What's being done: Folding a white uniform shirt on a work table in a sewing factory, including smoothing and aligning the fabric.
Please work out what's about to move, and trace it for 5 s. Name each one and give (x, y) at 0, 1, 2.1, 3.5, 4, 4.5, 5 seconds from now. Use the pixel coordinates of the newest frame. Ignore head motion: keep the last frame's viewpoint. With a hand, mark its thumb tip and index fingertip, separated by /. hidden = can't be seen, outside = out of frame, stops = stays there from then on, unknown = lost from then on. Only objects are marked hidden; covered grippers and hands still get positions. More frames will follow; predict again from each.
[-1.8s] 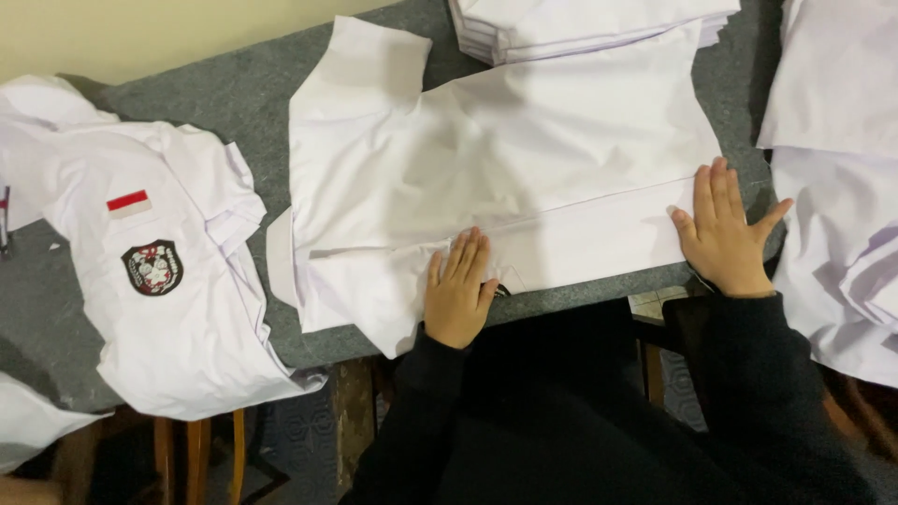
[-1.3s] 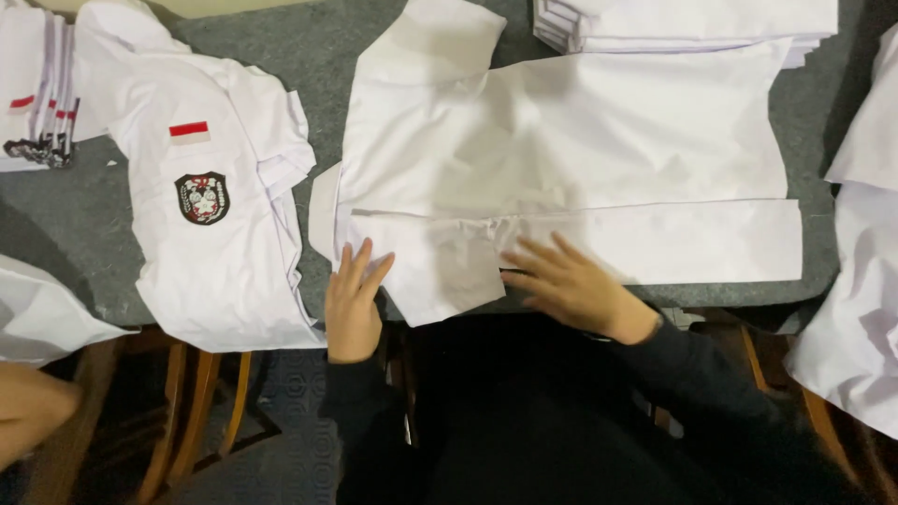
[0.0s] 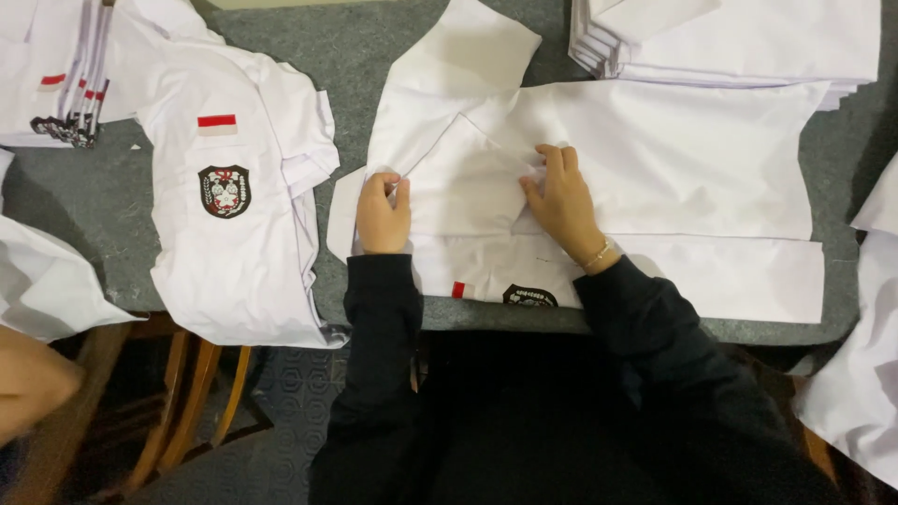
left hand: (405, 180)/(395, 179) (473, 243)/(442, 203) (383, 210)/(380, 220) (357, 268)/(351, 270) (355, 283)/(350, 285) (358, 260)/(347, 271) (349, 269)/(346, 273)
right hand: (526, 180)/(540, 150) (448, 194)/(442, 147) (447, 117)/(462, 110) (411, 213)/(392, 188) (396, 249)/(378, 222) stops

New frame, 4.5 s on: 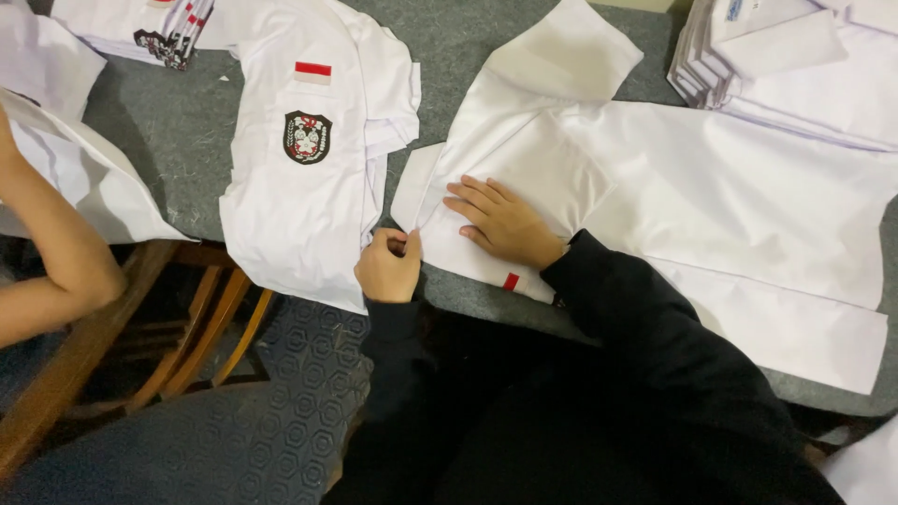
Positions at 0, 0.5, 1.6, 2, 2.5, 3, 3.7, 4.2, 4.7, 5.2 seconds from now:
left hand: (416, 235)/(403, 244) (406, 242)/(402, 246) (410, 246)/(399, 258) (506, 228)/(486, 200) (515, 241)/(495, 195) (523, 241)/(522, 209) (567, 279)/(580, 253) (589, 293)/(600, 258) stops
right hand: (458, 232)/(445, 201) (458, 231)/(445, 202) (465, 219)/(454, 181) (481, 201)/(466, 168) (520, 173)/(519, 129) (567, 153)/(550, 115) (602, 192)/(603, 156) (595, 301)/(598, 263) (688, 325)/(708, 281) (801, 332)/(829, 296)

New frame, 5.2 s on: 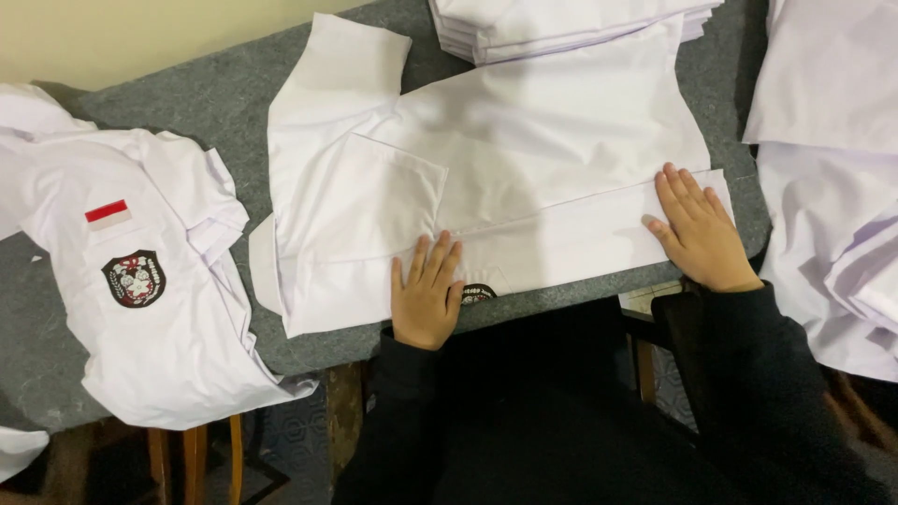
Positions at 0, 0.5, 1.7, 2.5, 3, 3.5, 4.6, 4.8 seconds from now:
left hand: (462, 280)/(459, 242) (395, 275)/(405, 231) (287, 196)/(308, 204) (329, 281)/(302, 264) (314, 273)/(300, 261) (316, 223)/(290, 214) (315, 223)/(314, 223) (313, 224)/(304, 222)
right hand: (650, 221)/(659, 175) (635, 206)/(663, 160) (410, 235)/(407, 239) (404, 310)/(405, 305) (431, 279)/(418, 273) (435, 247)/(429, 234) (423, 235)/(441, 234) (424, 233)/(437, 226)

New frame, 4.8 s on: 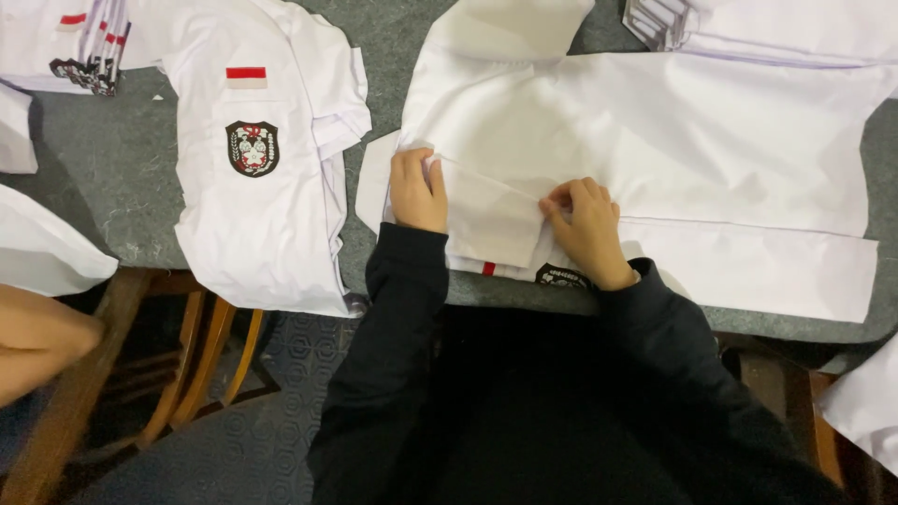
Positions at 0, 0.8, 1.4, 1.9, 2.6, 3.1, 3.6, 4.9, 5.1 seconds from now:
left hand: (437, 158)/(429, 153) (471, 203)/(458, 161) (445, 194)/(439, 152) (461, 232)/(454, 190) (458, 216)/(463, 189) (479, 225)/(468, 182) (558, 251)/(572, 218) (503, 238)/(511, 203) (370, 234)/(379, 218)
right hand: (540, 204)/(554, 201) (491, 241)/(499, 196) (492, 249)/(505, 203) (478, 285)/(474, 237) (538, 267)/(542, 219) (541, 270)/(552, 219) (561, 255)/(572, 213) outside/(896, 224) outside

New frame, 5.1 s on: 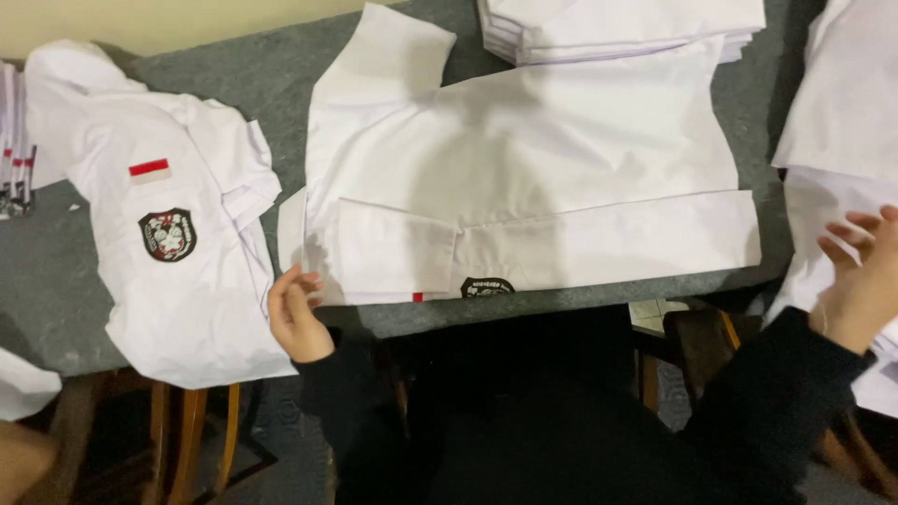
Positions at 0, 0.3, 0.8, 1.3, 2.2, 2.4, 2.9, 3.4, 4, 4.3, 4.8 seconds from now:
white short-sleeved uniform shirt: (512, 185) (509, 188) (512, 186) (515, 207) (513, 198) (511, 199) (518, 194) (518, 189) (498, 197) (495, 197) (482, 204)
left hand: (290, 286)/(297, 269) (300, 299)/(300, 314) (305, 295)/(310, 315) (284, 299)/(279, 307) (308, 141)/(302, 154) (314, 138)/(296, 149) (308, 157)/(303, 173) (321, 120)/(315, 105) (696, 56)/(681, 35) (699, 45)/(685, 38) (686, 58)/(677, 45)
right hand: (889, 221)/(885, 210) (773, 249)/(780, 256) (747, 240)/(758, 256) (783, 235)/(804, 248) (724, 40)/(735, 59) (716, 48)/(732, 56) (722, 72)/(740, 78) (714, 83)/(731, 70) (735, 94)/(749, 65) (715, 127)/(710, 125) (716, 149)/(738, 118)

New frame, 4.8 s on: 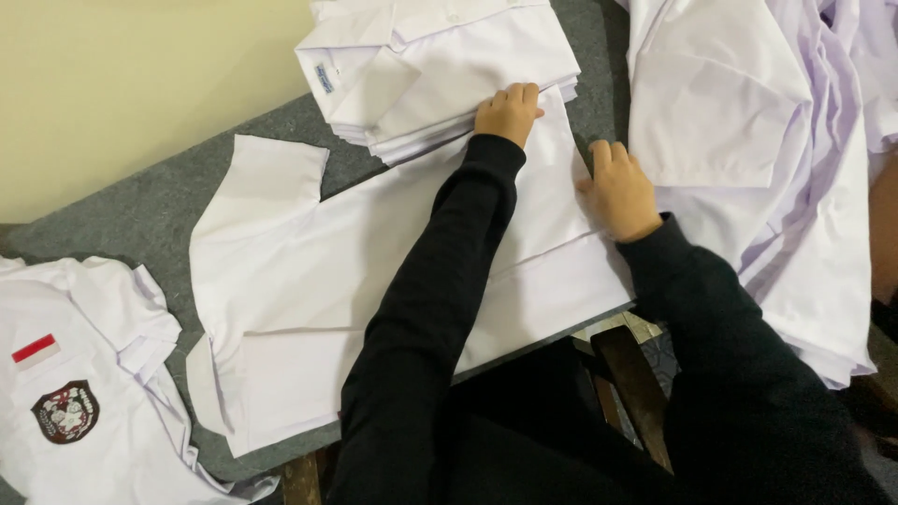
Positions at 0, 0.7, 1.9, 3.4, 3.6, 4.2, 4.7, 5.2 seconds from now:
white short-sleeved uniform shirt: (400, 278) (412, 274) (436, 261) (435, 263) (434, 266) (434, 298) (442, 295) (436, 299)
left hand: (540, 105)/(525, 100) (473, 155)/(471, 137) (214, 260)/(215, 263) (197, 257)/(204, 262) (189, 258)/(195, 266) (195, 359)/(200, 360) (224, 373)/(227, 380) (192, 322)/(202, 315)
right hand: (586, 185)/(594, 155) (526, 192)/(541, 156) (533, 112)/(541, 101) (554, 131)/(551, 125) (566, 134)/(560, 128) (615, 208)/(609, 202) (614, 226)/(613, 225) (590, 170)/(589, 163)

